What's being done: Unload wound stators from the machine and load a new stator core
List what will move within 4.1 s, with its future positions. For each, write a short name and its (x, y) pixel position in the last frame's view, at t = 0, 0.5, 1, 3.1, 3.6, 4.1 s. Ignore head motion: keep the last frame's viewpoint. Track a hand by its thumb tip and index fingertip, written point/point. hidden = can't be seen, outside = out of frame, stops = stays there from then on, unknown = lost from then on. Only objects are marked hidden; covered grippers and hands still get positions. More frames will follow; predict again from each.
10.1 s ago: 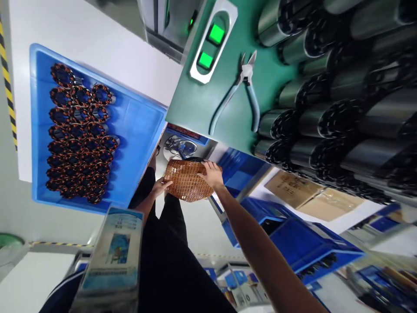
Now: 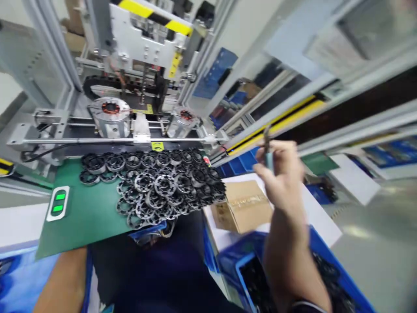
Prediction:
blue-handled cutting pliers: (268, 152) (247, 200) hidden (243, 206) stops
copper-wound stator: (111, 108) (111, 108) (111, 108) (88, 207) (79, 205) (79, 207)
copper-wound stator: (186, 116) (186, 116) (186, 116) (139, 130) (94, 211) (97, 203)
right hand: (248, 164)/(255, 149) (240, 198)/(243, 197) (232, 138)/(230, 120) (148, 154)/(146, 150) (105, 224)/(105, 213) (129, 155)/(123, 147)

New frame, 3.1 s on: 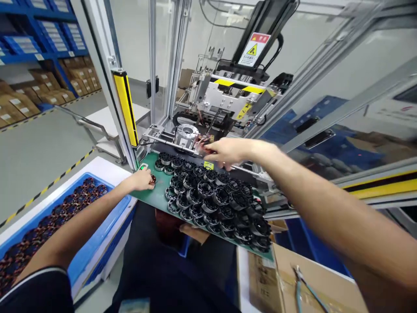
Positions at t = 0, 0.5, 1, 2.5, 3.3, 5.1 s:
copper-wound stator: (205, 143) (155, 183) (159, 179) stops
unwound steel stator core: hidden hidden hidden (207, 176) (238, 183) (237, 153)
unwound steel stator core: hidden hidden hidden (169, 154) (191, 181) (184, 190)
left hand: (153, 188)/(147, 185) (148, 190)/(148, 177) (158, 187)/(148, 174) (173, 157)/(168, 156) (192, 182)/(180, 181) (177, 182)/(185, 184)
right hand: (204, 159)/(203, 158) (158, 193)/(160, 188) (190, 158)/(188, 153) (208, 186)/(215, 175) (242, 191)/(226, 165) (206, 181)/(193, 161)

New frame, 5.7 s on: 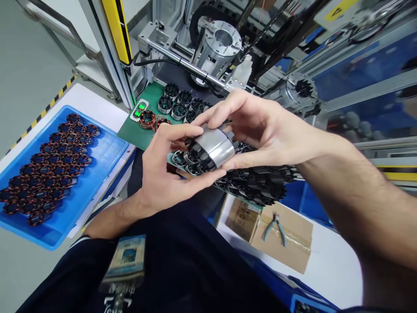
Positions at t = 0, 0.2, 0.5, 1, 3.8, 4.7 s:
unwound steel stator core: (212, 148) (216, 149) (212, 149) (206, 136) (223, 29) (223, 29)
left hand: (222, 169)/(205, 135) (223, 168)/(208, 139) (223, 170)/(200, 136) (204, 152)/(198, 124) unknown
right hand: (233, 184)/(208, 128) (232, 186)/(213, 135) (226, 183)/(205, 132) (210, 148)/(190, 121) (280, 54)/(279, 59) (266, 183)/(266, 177)

